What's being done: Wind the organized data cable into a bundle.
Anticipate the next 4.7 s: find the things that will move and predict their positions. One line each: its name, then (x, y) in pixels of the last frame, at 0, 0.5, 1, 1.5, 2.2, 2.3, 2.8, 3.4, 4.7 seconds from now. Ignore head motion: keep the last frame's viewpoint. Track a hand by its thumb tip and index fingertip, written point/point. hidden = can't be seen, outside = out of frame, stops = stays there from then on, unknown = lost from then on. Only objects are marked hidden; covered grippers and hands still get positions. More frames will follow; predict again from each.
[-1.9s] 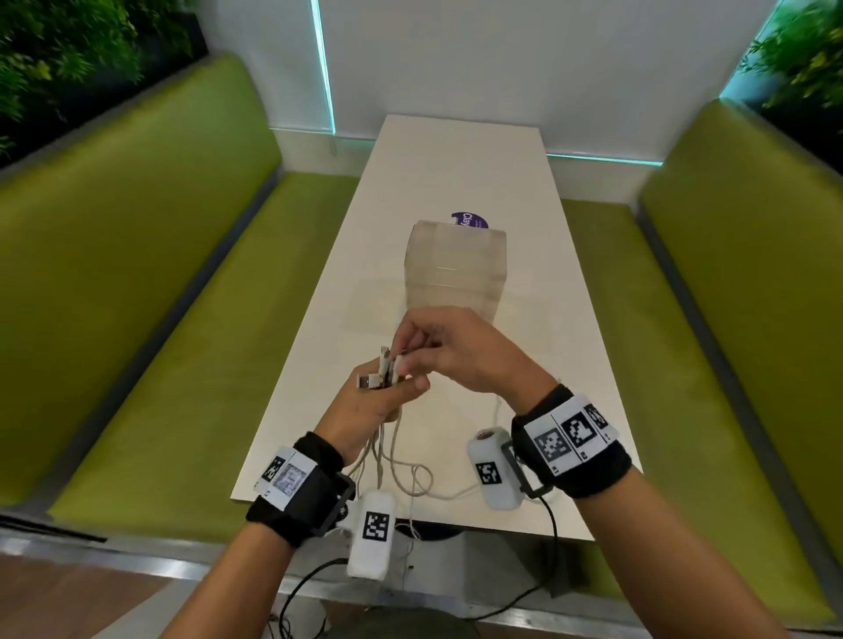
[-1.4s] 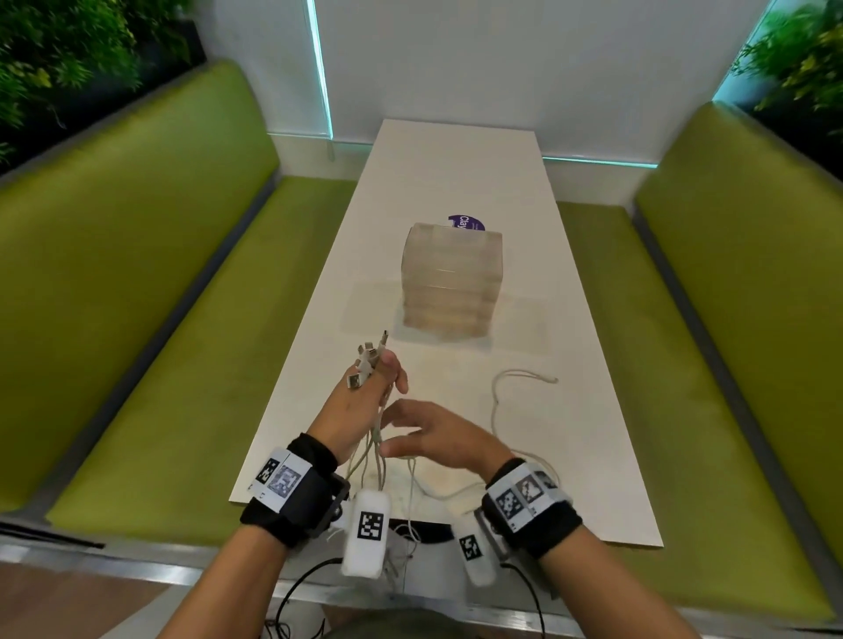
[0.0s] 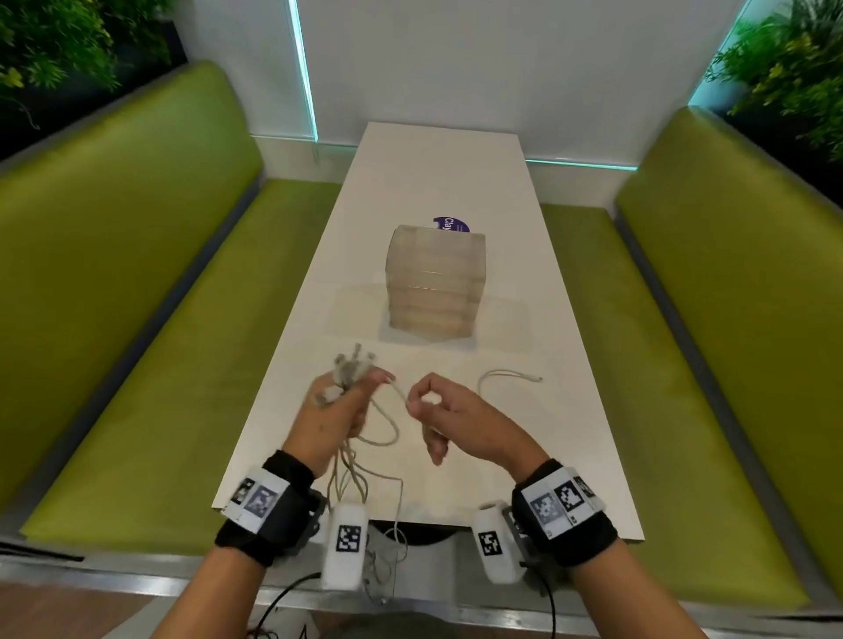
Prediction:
bunch of white data cables: (349, 428) (364, 423) (297, 411) (326, 428) (334, 457) (330, 453) (384, 432) (405, 414) (408, 427)
left hand: (383, 370)/(384, 385) (390, 381)/(398, 384) (291, 331)/(297, 347) (341, 353)/(352, 370) (370, 384)/(385, 391) (354, 369)/(369, 384) (401, 339)/(405, 367) (437, 305)/(442, 338) (437, 350)/(439, 368)
right hand: (406, 402)/(413, 410) (435, 400)/(438, 429) (432, 487)/(432, 505) (428, 526)/(410, 523) (452, 430)/(459, 427) (453, 486)/(457, 475) (367, 449)/(362, 419) (385, 386)/(386, 402) (429, 310)/(425, 323)

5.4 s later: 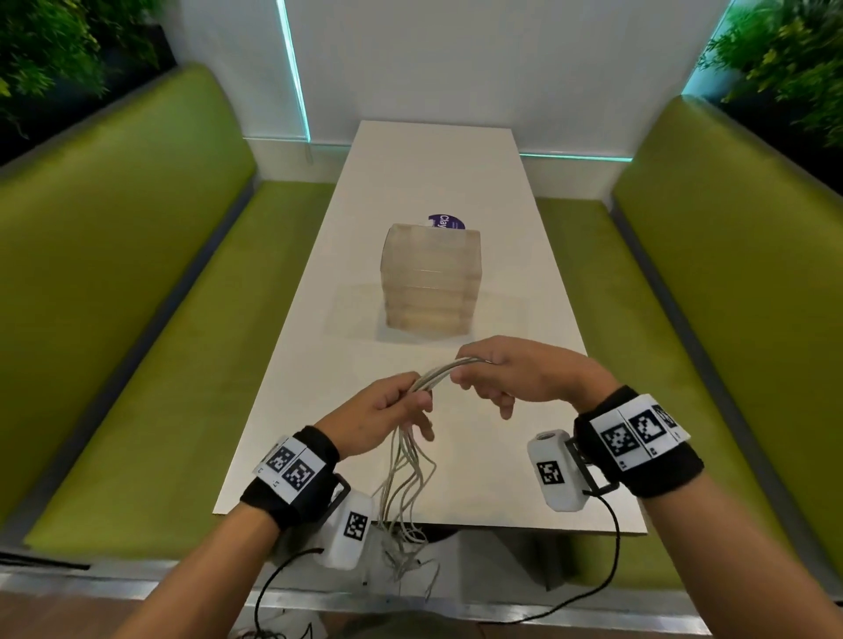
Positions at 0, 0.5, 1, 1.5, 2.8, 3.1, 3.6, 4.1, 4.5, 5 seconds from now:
bunch of white data cables: (408, 428) (398, 406) (414, 421) (424, 434) (461, 399) (434, 426) (426, 478) (447, 472) (449, 466) (446, 399)
left hand: (434, 393)/(426, 408) (405, 342)/(424, 351) (415, 338)/(430, 350) (429, 326)/(431, 367) (426, 408)/(416, 457) (413, 423)/(442, 461) (460, 428)/(464, 482) (460, 458)/(441, 495) (462, 458)/(445, 488) (438, 427)/(436, 451)
right hand: (448, 371)/(464, 389) (433, 363)/(441, 384) (401, 403)/(399, 413) (402, 413)/(418, 441) (461, 345)/(456, 366) (446, 415)/(450, 427) (460, 449)/(455, 455) (444, 487)/(446, 492) (444, 483)/(451, 487) (470, 399)/(487, 400)

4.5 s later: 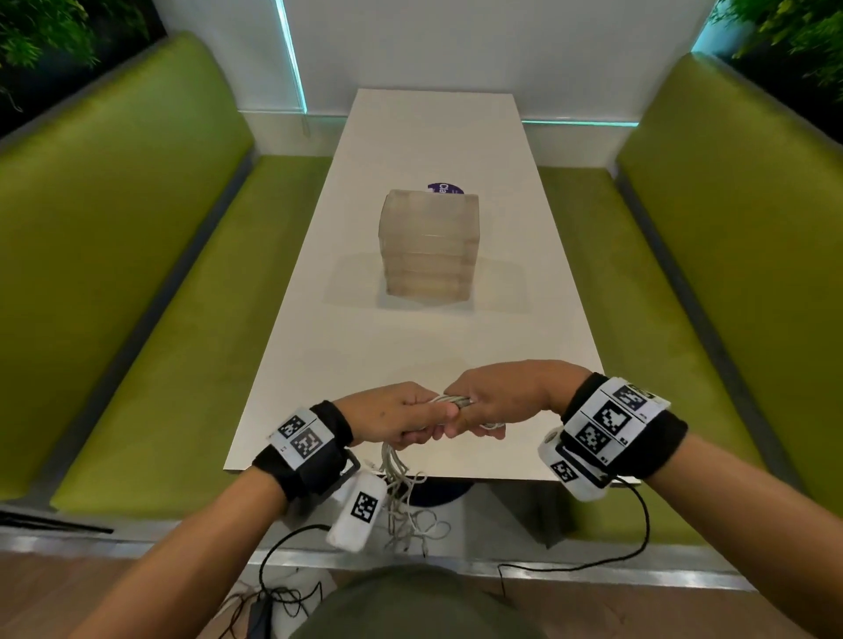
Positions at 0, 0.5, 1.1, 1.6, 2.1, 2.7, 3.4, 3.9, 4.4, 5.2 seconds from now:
bunch of white data cables: (445, 415) (442, 350) (401, 348) (392, 351) (396, 360) (399, 356) (483, 289) (422, 341) (417, 365) (416, 394)
left hand: (458, 407)/(442, 436) (434, 376)/(432, 400) (372, 309)/(394, 296) (416, 319)/(393, 316) (424, 318)/(409, 330) (422, 317)/(412, 319) (414, 357)/(406, 402) (418, 354)/(416, 395) (390, 345)/(443, 369) (435, 408)/(416, 420)
right hand: (441, 431)/(448, 435) (465, 349)/(481, 350) (390, 347)/(394, 351) (377, 380)/(376, 377) (369, 390)/(371, 397) (374, 377)/(395, 403) (460, 275)/(453, 296) (424, 381)/(418, 376) (439, 383)/(433, 375) (421, 421)/(428, 414)

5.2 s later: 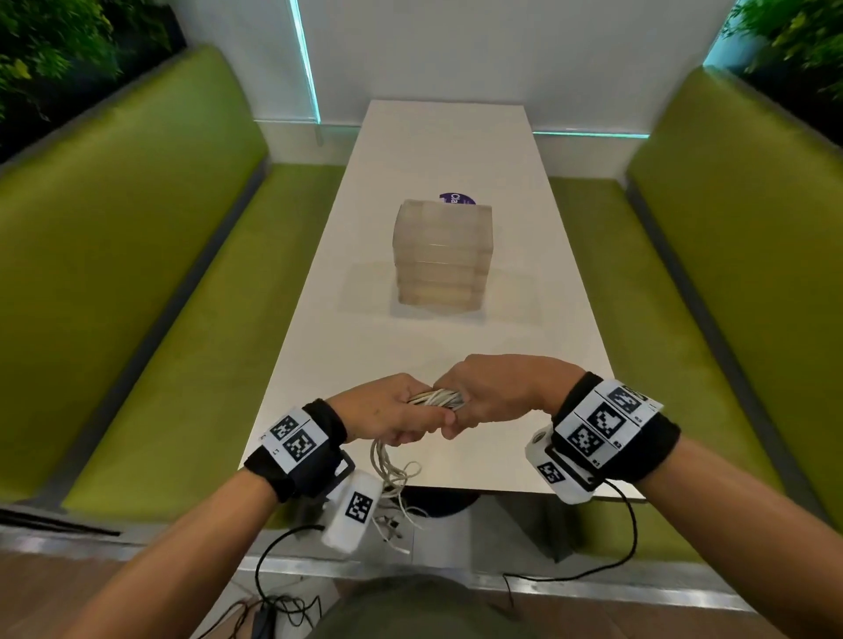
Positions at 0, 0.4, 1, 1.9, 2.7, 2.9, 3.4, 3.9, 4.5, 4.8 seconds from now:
bunch of white data cables: (432, 406) (435, 357) (430, 306) (400, 360) (446, 319) (461, 307) (473, 301) (439, 376) (437, 418) (441, 412)
left hand: (452, 420)/(433, 431) (412, 348)/(446, 392) (390, 324)/(414, 331) (426, 332)/(414, 307) (448, 373)/(434, 336) (440, 361)/(445, 339) (424, 366)/(418, 400) (433, 409)/(442, 414) (462, 428)/(462, 430) (457, 431)/(456, 432)
right hand: (438, 432)/(445, 426) (451, 371)/(459, 368) (426, 316)/(436, 323) (390, 399)/(392, 388) (421, 334)/(418, 346) (432, 315)/(431, 328) (440, 328)/(455, 336) (460, 409)/(451, 412) (458, 438)/(453, 425) (455, 442)/(460, 432)

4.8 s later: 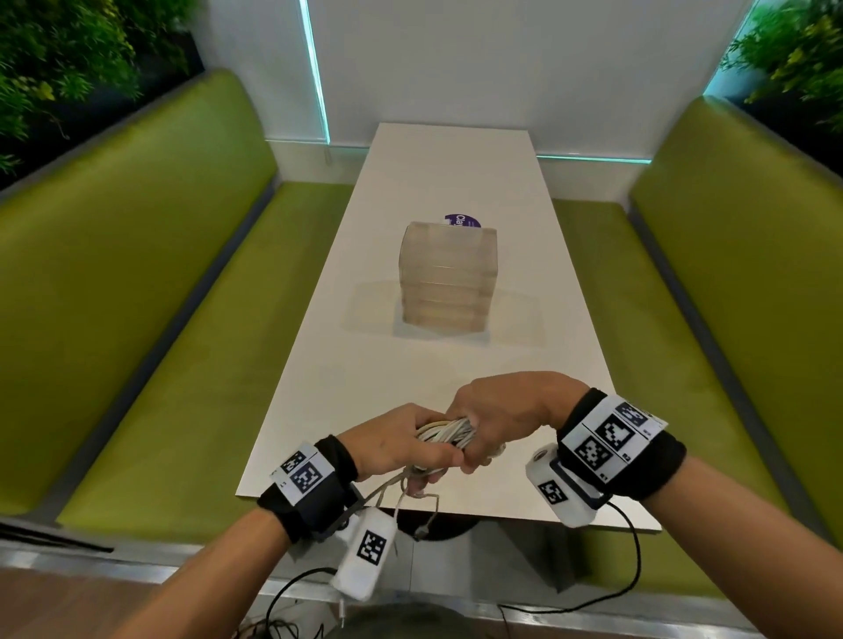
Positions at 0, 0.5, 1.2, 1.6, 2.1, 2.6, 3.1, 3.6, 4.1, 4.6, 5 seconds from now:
bunch of white data cables: (445, 436) (463, 363) (468, 345) (472, 314) (471, 299) (425, 329) (423, 352) (421, 357) (432, 349) (473, 328) (444, 367)
left hand: (461, 456)/(460, 458) (440, 419)/(453, 426) (456, 393)/(403, 294) (457, 369)/(458, 382) (393, 309)/(424, 348) (392, 320)/(427, 318) (452, 346)/(433, 291) (442, 333)/(422, 325) (454, 351)/(415, 296) (445, 399)/(448, 400) (430, 394)/(430, 405)
right hand: (459, 468)/(464, 457) (480, 387)/(490, 383) (489, 363)/(501, 363) (488, 339)/(503, 339) (457, 329)/(464, 335) (395, 363)/(410, 338) (408, 400)/(409, 392) (393, 412)/(389, 379) (411, 390)/(410, 383) (433, 343)/(439, 339) (438, 416)/(444, 399)

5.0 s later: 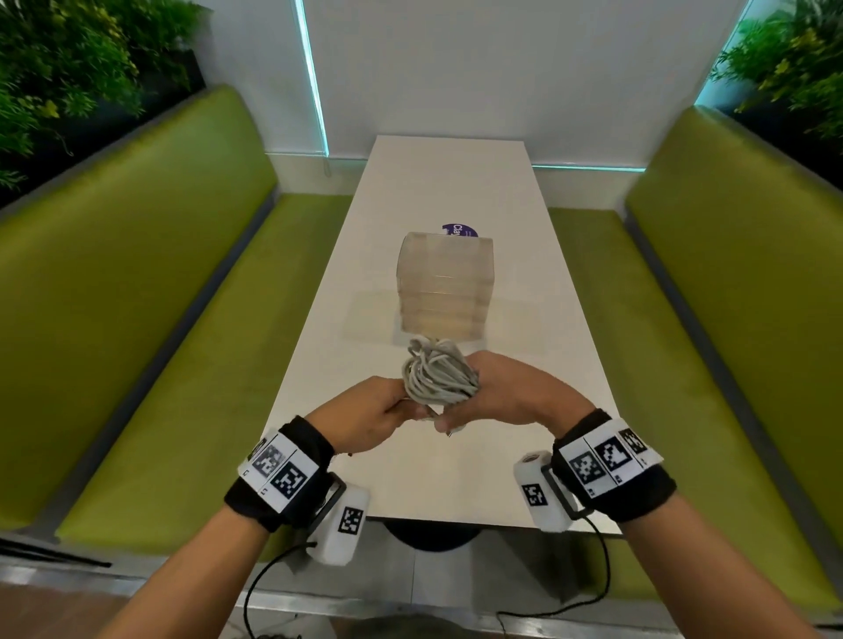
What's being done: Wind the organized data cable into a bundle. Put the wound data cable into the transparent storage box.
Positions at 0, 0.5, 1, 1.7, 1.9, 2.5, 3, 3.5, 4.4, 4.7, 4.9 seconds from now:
bunch of white data cables: (440, 375) (450, 356) (445, 346) (390, 365) (391, 358) (343, 339) (373, 386) (376, 390) (377, 393) (377, 395) (366, 398)
transparent storage box with drawers: (445, 287) (445, 287) (445, 287) (445, 287) (445, 287) (445, 287) (439, 364) (443, 371) stops
left hand: (426, 402)/(427, 414) (429, 366)/(427, 366) (397, 330)/(425, 339) (418, 347)/(405, 339) (415, 344)/(401, 333) (362, 325)/(345, 315) (396, 371)/(380, 360) (402, 375)/(386, 364) (401, 376)/(388, 368) (402, 376)/(389, 366) (392, 374)/(375, 368)
right hand: (434, 424)/(440, 408) (437, 400)/(437, 392) (422, 382)/(421, 378) (393, 387)/(381, 356) (386, 376)/(384, 347) (435, 296)/(437, 275) (456, 406)/(448, 357) (470, 393)/(469, 361) (435, 510)/(428, 494) (434, 529)/(424, 518) (418, 475)/(421, 448)

